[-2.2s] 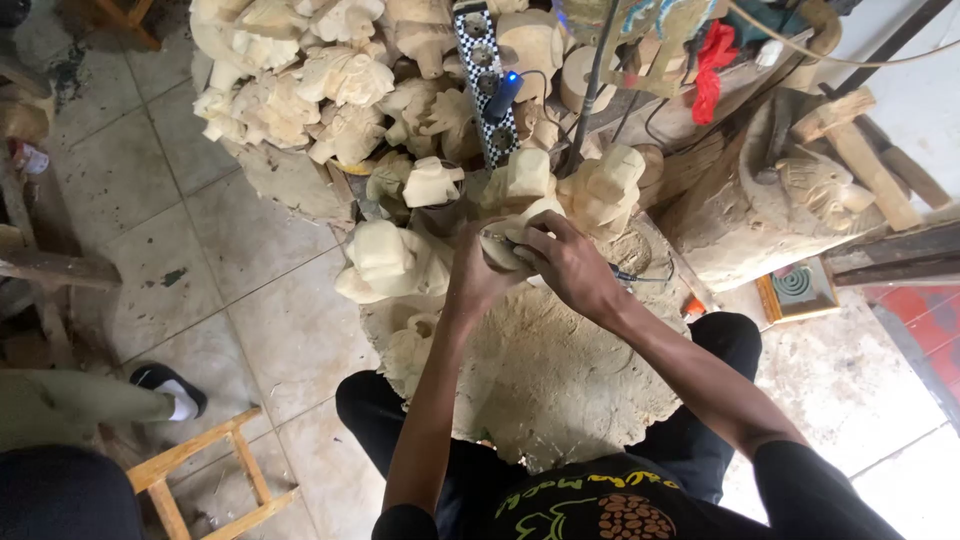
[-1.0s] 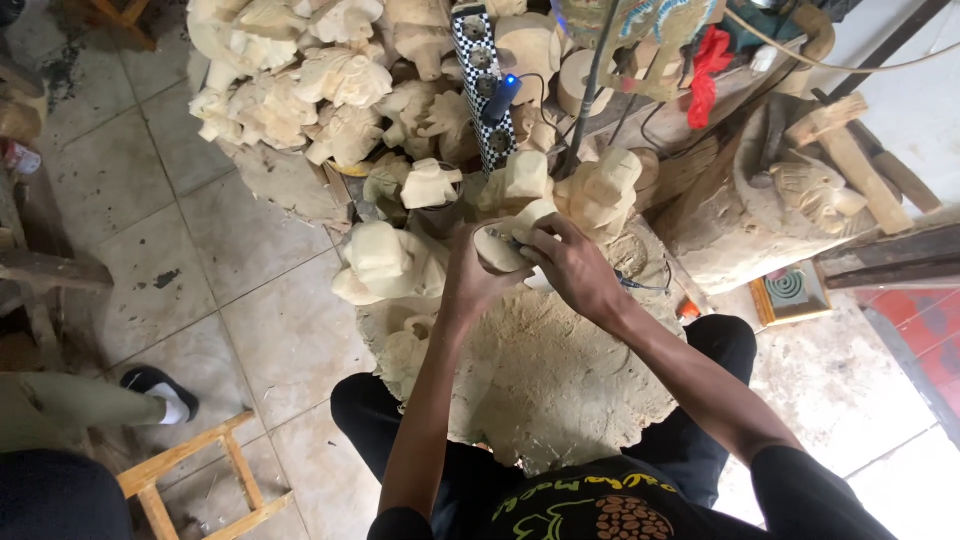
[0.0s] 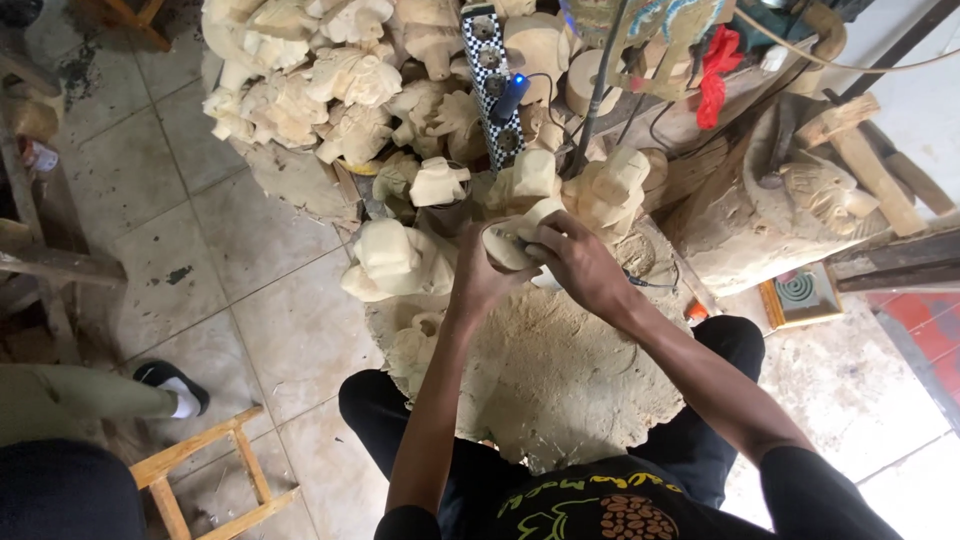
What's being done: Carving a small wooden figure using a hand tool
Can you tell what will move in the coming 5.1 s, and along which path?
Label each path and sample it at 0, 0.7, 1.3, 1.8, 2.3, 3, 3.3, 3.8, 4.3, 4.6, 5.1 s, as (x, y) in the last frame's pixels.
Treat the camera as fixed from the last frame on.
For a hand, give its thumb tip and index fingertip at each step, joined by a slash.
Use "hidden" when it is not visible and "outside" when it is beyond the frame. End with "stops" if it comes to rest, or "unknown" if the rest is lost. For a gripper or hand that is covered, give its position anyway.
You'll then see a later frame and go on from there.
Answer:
corded rotary carving tool: (570, 258) (571, 262) (593, 242) (585, 243) (584, 259) (601, 252) (597, 256) (594, 261) (595, 258) (611, 237) (613, 249)
left hand: (540, 273)/(510, 224) (551, 260)/(518, 215) (536, 274)/(503, 216) (531, 278)/(500, 219) (531, 272)/(496, 216) (532, 273)/(495, 218) (532, 270)/(493, 217) (526, 272)/(490, 218) stops
right hand: (526, 252)/(529, 247) (523, 258)/(526, 250) (544, 237)/(549, 228) (543, 245)/(547, 237) (545, 260)/(547, 257) (559, 241)/(562, 239) (546, 252)/(552, 250) (553, 260)/(555, 258) (555, 258)/(557, 252) (569, 230)/(575, 222) (568, 236)/(571, 238)

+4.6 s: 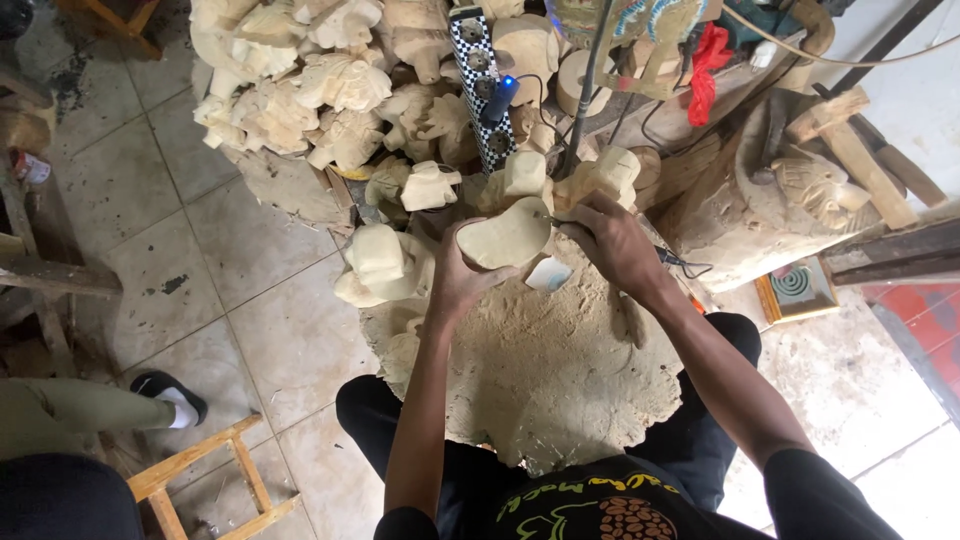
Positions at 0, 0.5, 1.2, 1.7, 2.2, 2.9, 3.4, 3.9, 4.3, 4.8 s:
corded rotary carving tool: (603, 237) (605, 249) (596, 254) (596, 257) (595, 263) (581, 284) (585, 265) (588, 256) (593, 262) (594, 244)
left hand: (519, 277)/(479, 222) (517, 275)/(478, 225) (517, 275)/(477, 223) (517, 276)/(476, 224) (515, 273)/(473, 222) (516, 272)/(476, 217) (457, 235)/(482, 218) stops
right hand: (561, 231)/(566, 223) (560, 237)/(563, 239) (557, 240)/(559, 243) (559, 242)/(562, 247) (553, 256)/(556, 255) (536, 276)/(537, 270) (541, 260)/(544, 258) (541, 249)/(547, 245) (549, 256)/(551, 250) (538, 233)/(542, 226)

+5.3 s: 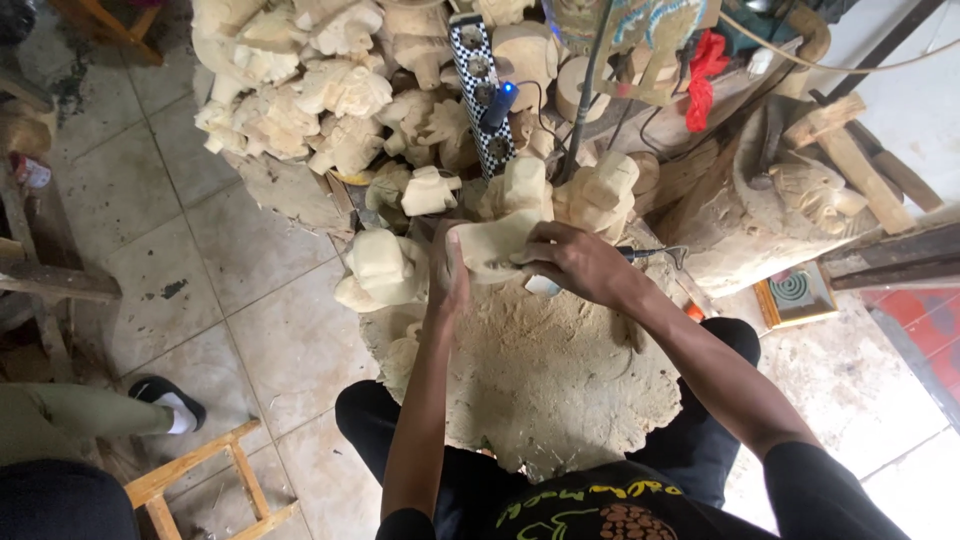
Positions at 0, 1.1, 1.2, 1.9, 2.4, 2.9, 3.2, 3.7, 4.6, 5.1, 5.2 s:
corded rotary carving tool: (570, 258) (560, 245) (562, 253) (558, 244) (569, 253) (572, 258) (584, 251) (576, 262) (577, 282) (571, 292) (572, 290)
left hand: (445, 233)/(473, 229) (449, 234)/(484, 228) (452, 232)/(489, 227) (457, 246)/(489, 233) (459, 228)/(486, 228) (459, 230)/(486, 231) (459, 237)/(480, 225) stops
right hand: (525, 270)/(523, 264) (524, 265)/(521, 261) (526, 276)/(520, 272) (524, 265)/(519, 264) (534, 272)/(529, 270) (530, 272)/(527, 267) (532, 251)/(536, 245) (535, 261)/(538, 253) (538, 278)/(537, 271) (532, 292)/(534, 287) (529, 289)/(531, 282)

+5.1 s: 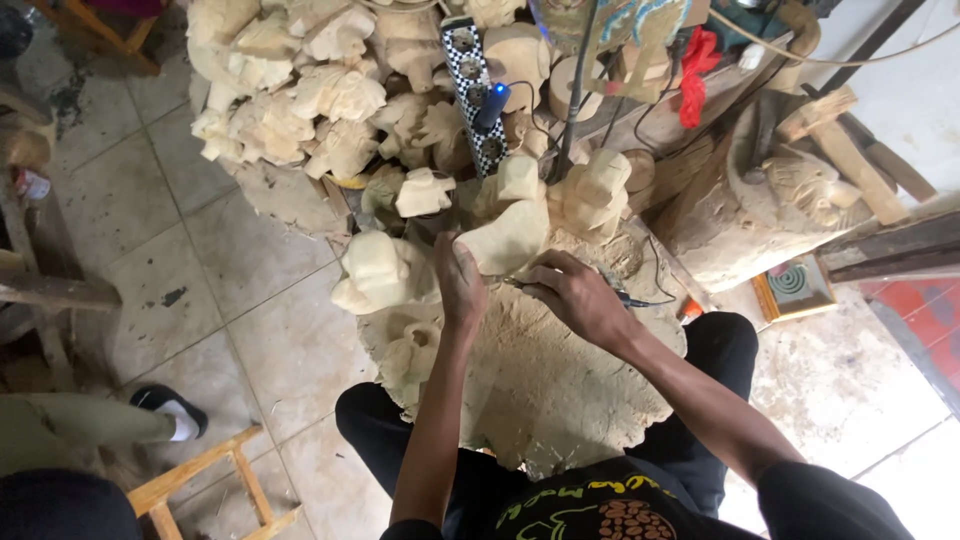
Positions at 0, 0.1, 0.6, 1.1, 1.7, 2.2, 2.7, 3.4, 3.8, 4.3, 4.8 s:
corded rotary carving tool: (566, 291) (566, 290) (565, 283) (576, 264) (575, 269) (571, 268) (585, 269) (580, 276) (582, 278) (589, 260) (572, 281)
right hand: (526, 292)/(528, 287) (523, 289)/(526, 282) (525, 283)/(527, 279) (542, 265)/(542, 258) (539, 267)/(541, 251) (541, 266)/(540, 249) (546, 266)/(546, 260) (543, 270)/(544, 264) (544, 270)/(547, 267) (555, 249)/(557, 251) (541, 276)/(546, 274)

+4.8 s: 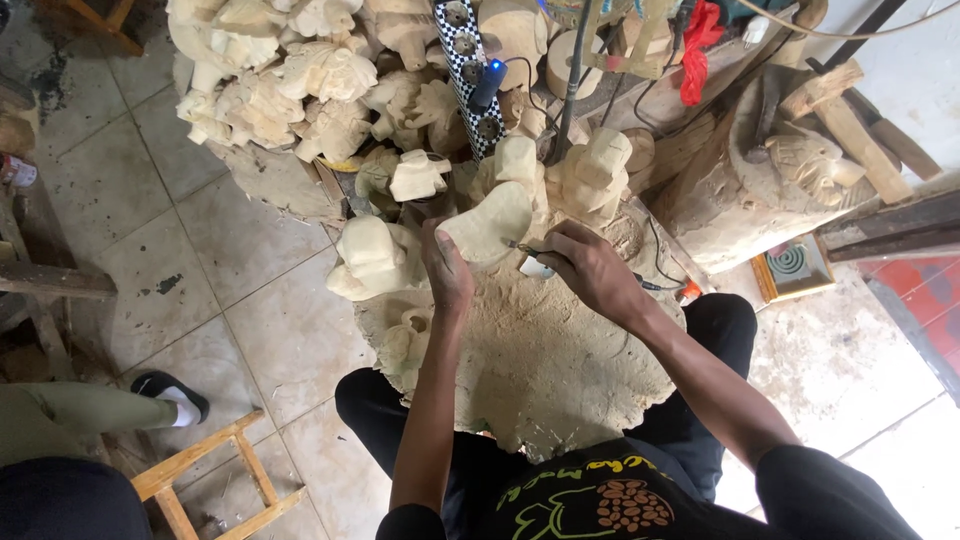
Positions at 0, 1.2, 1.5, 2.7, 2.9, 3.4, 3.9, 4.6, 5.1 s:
pale curved wooden figure: (487, 226) (501, 236) (495, 240) (493, 246) (493, 243) stops
corded rotary carving tool: (571, 266) (576, 233) (574, 240) (563, 246) (563, 243) (563, 238) (549, 240) stops
left hand: (434, 234)/(455, 222) (455, 236)/(473, 227) (451, 237)/(471, 229) (460, 235)/(474, 225) (458, 235)/(473, 226) (527, 262)/(486, 219) (527, 256)/(484, 225) (524, 262)/(483, 229) (529, 263)/(489, 232)
right hand: (539, 261)/(544, 259) (533, 223)/(538, 219) (525, 230)/(529, 227) (512, 239)/(512, 232) (518, 237)/(519, 230) (521, 232)/(517, 226) (514, 242)/(505, 232) (518, 262)/(514, 252) (498, 253)/(496, 240)

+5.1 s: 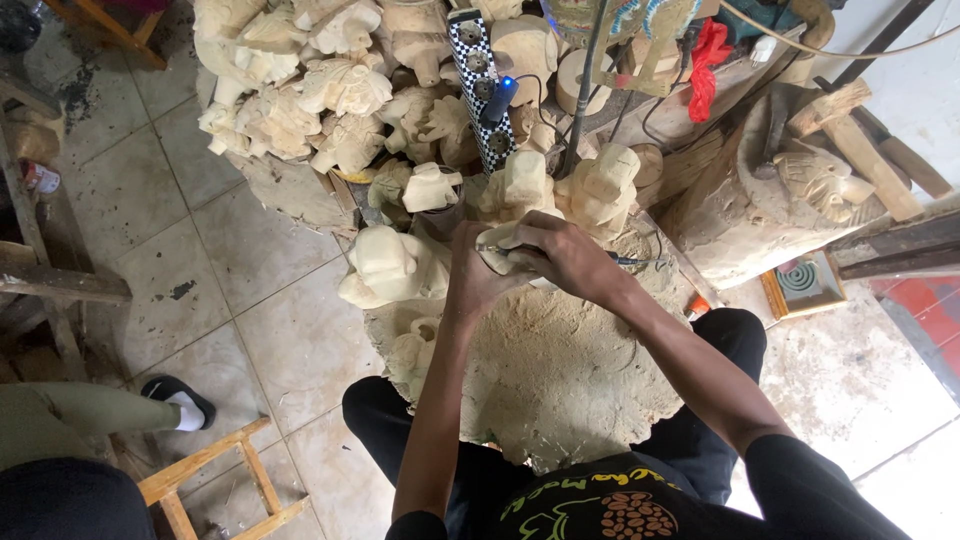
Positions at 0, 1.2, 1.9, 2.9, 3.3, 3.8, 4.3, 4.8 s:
corded rotary carving tool: (555, 255) (558, 251) (563, 244) (558, 243) (557, 242) (555, 238) (548, 225) (552, 211)
right hand: (507, 263)/(506, 250) (511, 256)/(509, 249) (522, 249)/(524, 243) (519, 259)/(516, 255) (521, 258)/(519, 258) (518, 256)/(513, 252) (511, 244)/(496, 232) (503, 237)/(518, 236)

